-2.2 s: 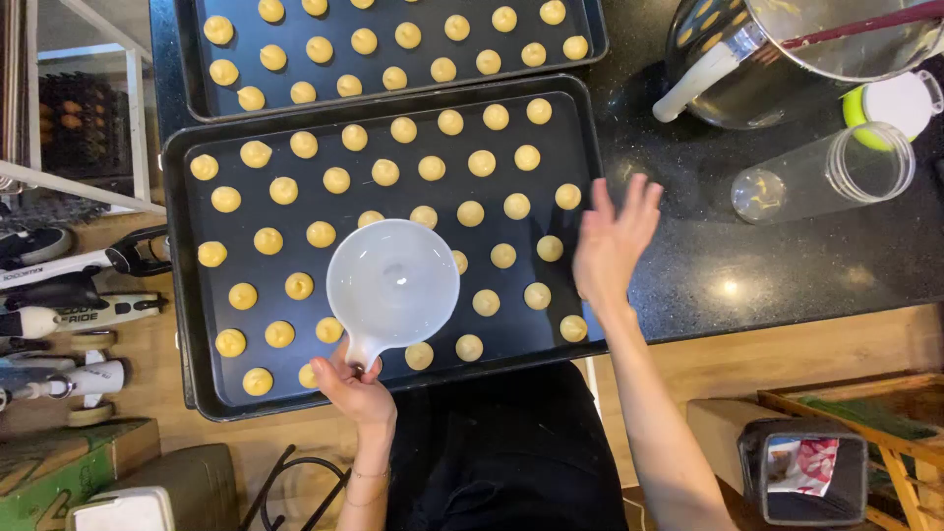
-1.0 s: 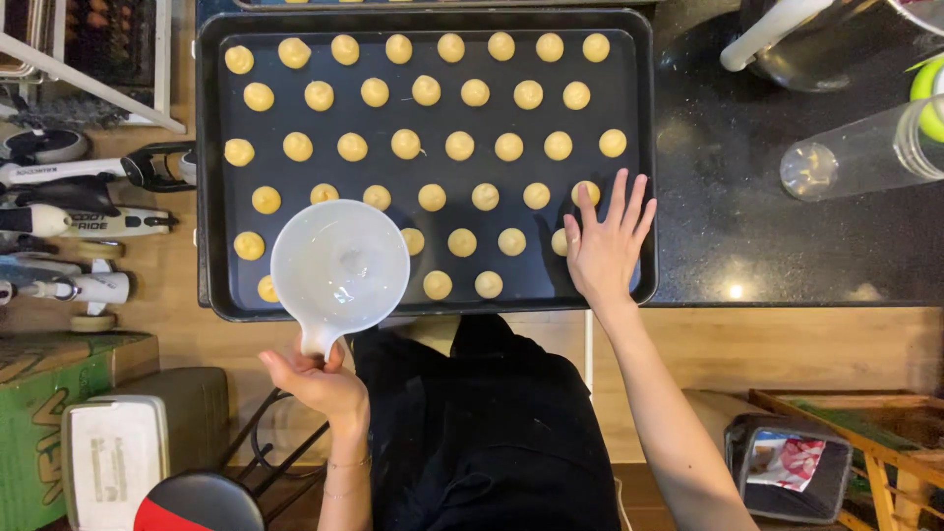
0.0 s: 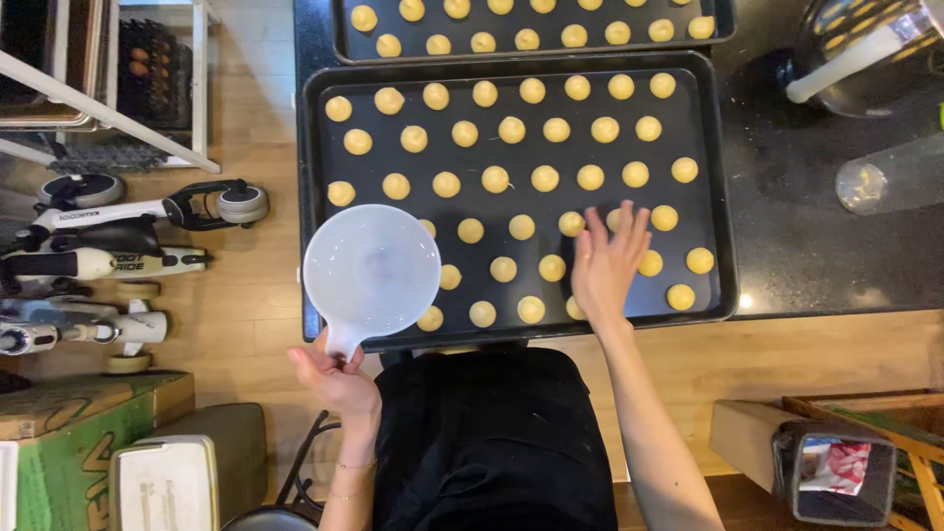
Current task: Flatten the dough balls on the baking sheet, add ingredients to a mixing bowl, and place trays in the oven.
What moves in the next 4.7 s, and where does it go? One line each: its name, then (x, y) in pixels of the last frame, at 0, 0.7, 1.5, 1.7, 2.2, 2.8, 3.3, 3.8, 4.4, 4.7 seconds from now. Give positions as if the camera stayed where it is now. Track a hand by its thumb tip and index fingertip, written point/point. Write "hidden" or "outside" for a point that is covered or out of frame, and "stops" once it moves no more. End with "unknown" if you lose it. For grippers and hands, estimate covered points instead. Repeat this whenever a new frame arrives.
white plastic measuring cup: (372, 273) (398, 275) (362, 286) (359, 287) (355, 292) (357, 294) (353, 292) (379, 287) (306, 282) (298, 275)
left hand: (288, 355)/(345, 315) (315, 346)/(370, 317) (277, 367)/(344, 335) (276, 371)/(340, 338) (272, 379)/(339, 348) (275, 382)/(340, 354) (271, 378)/(342, 350) (297, 357)/(349, 331) (213, 366)/(283, 337) (211, 358)/(283, 333)
right hand: (583, 235)/(589, 212) (581, 260)/(588, 224) (554, 238)/(555, 215) (553, 237)/(555, 212) (594, 248)/(605, 222) (586, 248)/(605, 227) (533, 250)/(542, 221) (424, 329)/(417, 260) (535, 224)/(545, 202) (531, 213)/(548, 187)

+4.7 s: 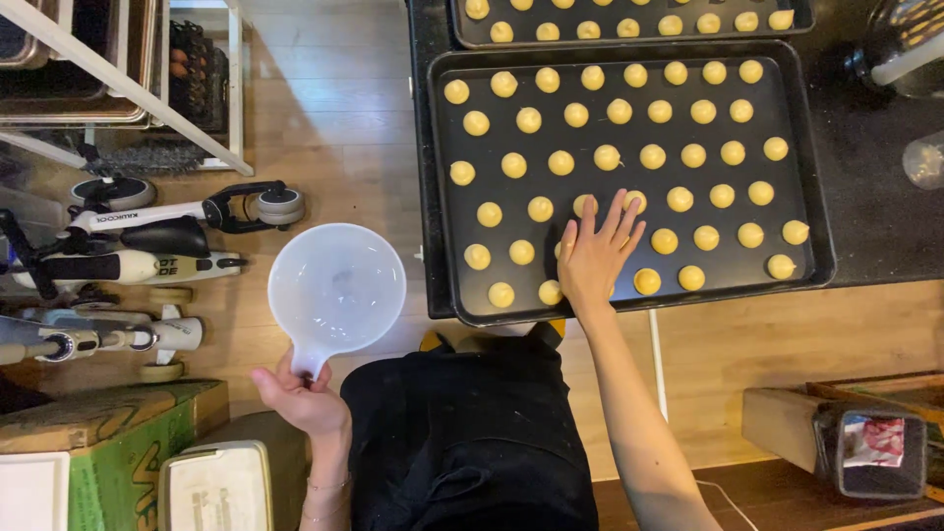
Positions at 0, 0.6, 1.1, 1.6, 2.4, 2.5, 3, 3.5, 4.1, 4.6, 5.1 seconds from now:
white plastic measuring cup: (336, 289) (365, 273) (368, 273) (361, 277) (393, 295) (391, 290) (369, 285) (369, 285) (372, 283) (372, 284) (393, 283)
left hand: (253, 375)/(321, 348) (280, 348)/(343, 323) (282, 346)/(341, 318) (277, 356)/(334, 329) (310, 351)/(358, 334) (304, 354)/(353, 329) (284, 357)/(342, 331) (288, 357)/(345, 332) (292, 355)/(346, 330) (288, 357)/(344, 329) (305, 350)/(361, 325)
right hand: (568, 226)/(585, 199) (569, 220)/(573, 198) (542, 231)/(560, 200) (499, 232)/(512, 199) (389, 360)/(422, 327) (409, 350)/(399, 294) (495, 250)/(498, 217) (493, 252)/(503, 222) (492, 252)/(503, 220) (535, 246)/(544, 217) (517, 263)/(524, 214)

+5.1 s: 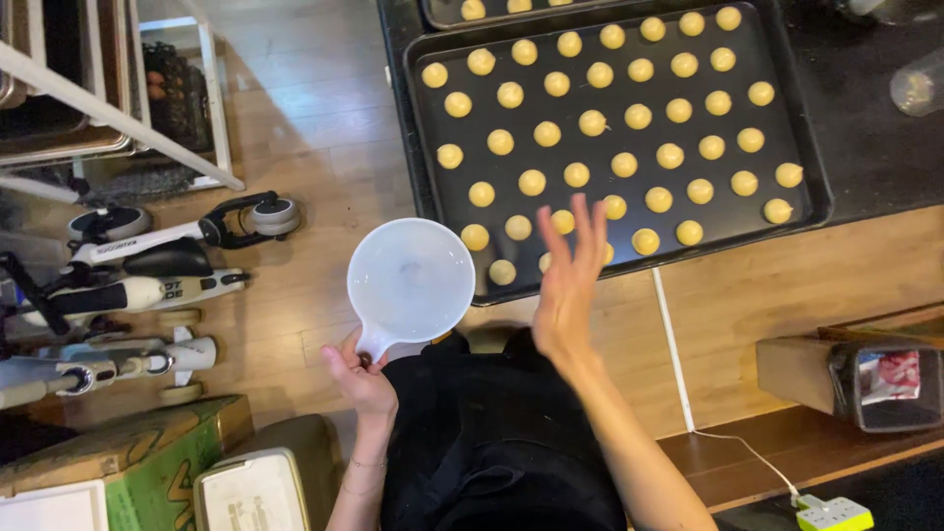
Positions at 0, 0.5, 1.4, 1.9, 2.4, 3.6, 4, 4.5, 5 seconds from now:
white plastic measuring cup: (410, 282) (416, 288) (394, 284) (399, 283) (408, 285) (434, 284) (432, 282) (437, 285) (444, 281)
left hand: (325, 350)/(378, 324) (330, 354)/(381, 325) (314, 365)/(379, 344) (317, 365)/(377, 335) (326, 367)/(385, 335) (354, 364)/(407, 327) (353, 362)/(409, 331) (361, 360)/(416, 330) (366, 356)/(420, 328)
right hand: (539, 261)/(545, 211) (541, 268)/(532, 235) (560, 243)/(561, 214) (584, 241)/(590, 213) (587, 242)/(592, 217) (573, 233)/(578, 202) (610, 226)/(618, 199) (641, 221)/(651, 193) (666, 215)/(670, 191)

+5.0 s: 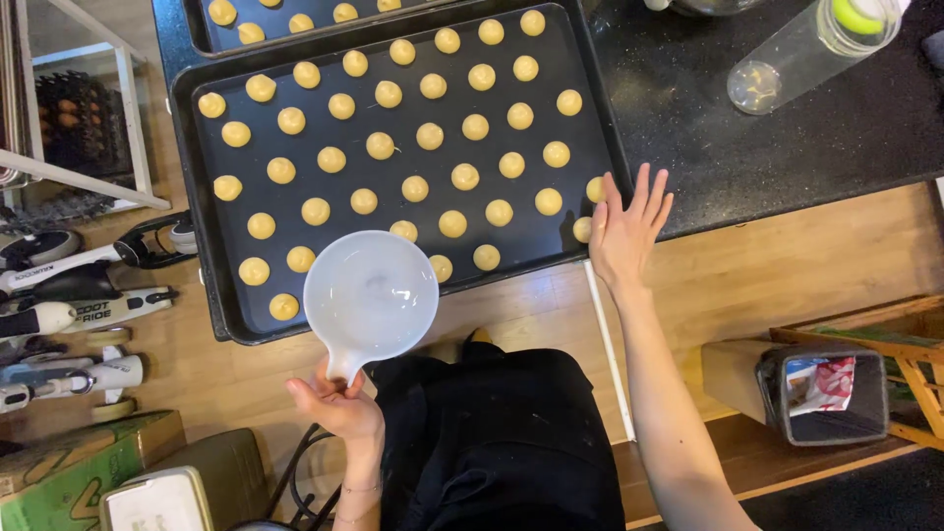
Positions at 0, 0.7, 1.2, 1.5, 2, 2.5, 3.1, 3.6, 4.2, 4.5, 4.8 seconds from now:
white plastic measuring cup: (370, 296) (421, 297) (306, 305) (302, 308) (300, 307) (301, 291) (345, 307) (327, 297) (295, 302) (311, 298) (310, 300)
left hand: (286, 386)/(351, 347) (331, 365)/(383, 354) (219, 411)/(294, 367) (217, 413)/(296, 369) (218, 412)/(290, 365) (214, 389)/(290, 360) (250, 376)/(312, 348) (228, 383)/(296, 347) (197, 391)/(273, 349) (211, 387)/(284, 345) (215, 390)/(285, 348)
right hand: (600, 203)/(605, 176) (494, 336)/(488, 270) (577, 222)/(593, 195) (579, 224)/(590, 199) (527, 247)/(540, 221) (511, 259)/(523, 234) (380, 355)/(428, 257) (531, 236)/(527, 213) (528, 237)/(542, 216) (476, 252)/(485, 222) (470, 243)/(484, 218)

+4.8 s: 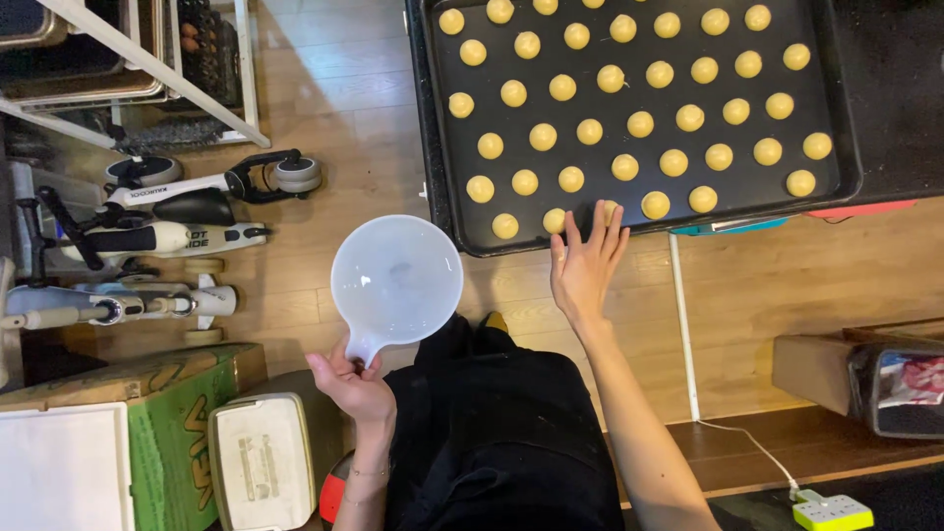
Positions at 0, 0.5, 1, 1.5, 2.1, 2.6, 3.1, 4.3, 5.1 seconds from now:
white plastic measuring cup: (397, 280) (400, 284) (401, 284) (403, 286) (336, 263) (365, 250) (405, 180) (706, 97) (876, 114)
left hand: (308, 360)/(367, 326) (313, 360)/(373, 326) (314, 360)/(373, 328) (314, 358)/(369, 331) (237, 333)/(307, 306) (248, 288)/(309, 292) (281, 164)/(339, 191) outside/(698, 52) outside/(874, 89)
right hand: (555, 238)/(568, 214) (548, 236)/(562, 208) (576, 239)/(588, 202) (513, 266)/(494, 229) (466, 261)/(483, 223) (546, 317)/(565, 260) (380, 150)/(417, 139) (860, 137)/(865, 172) (806, 247)/(817, 277)

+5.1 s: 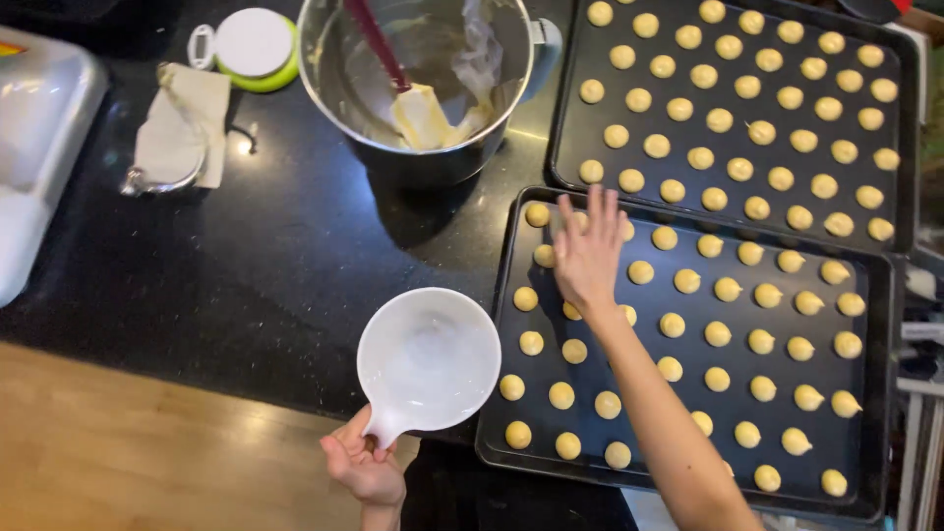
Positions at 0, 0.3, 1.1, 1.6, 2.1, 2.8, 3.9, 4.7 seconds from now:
white plastic measuring cup: (428, 360) (444, 351) (494, 339) (487, 348) (496, 345) (538, 337) (551, 360) (588, 366)
left hand: (319, 441)/(392, 396) (335, 408)/(405, 380) (416, 376)/(457, 392) (398, 398)/(456, 399) (408, 391)/(460, 389) (453, 381)/(498, 366) (475, 411)/(518, 395) (514, 417)/(554, 425)
right hand: (564, 233)/(567, 199) (588, 254)/(596, 224) (532, 383)/(518, 352) (609, 254)/(611, 231) (618, 262)/(632, 236) (658, 270)/(662, 244) (735, 287)/(735, 267) (756, 297)/(760, 275)

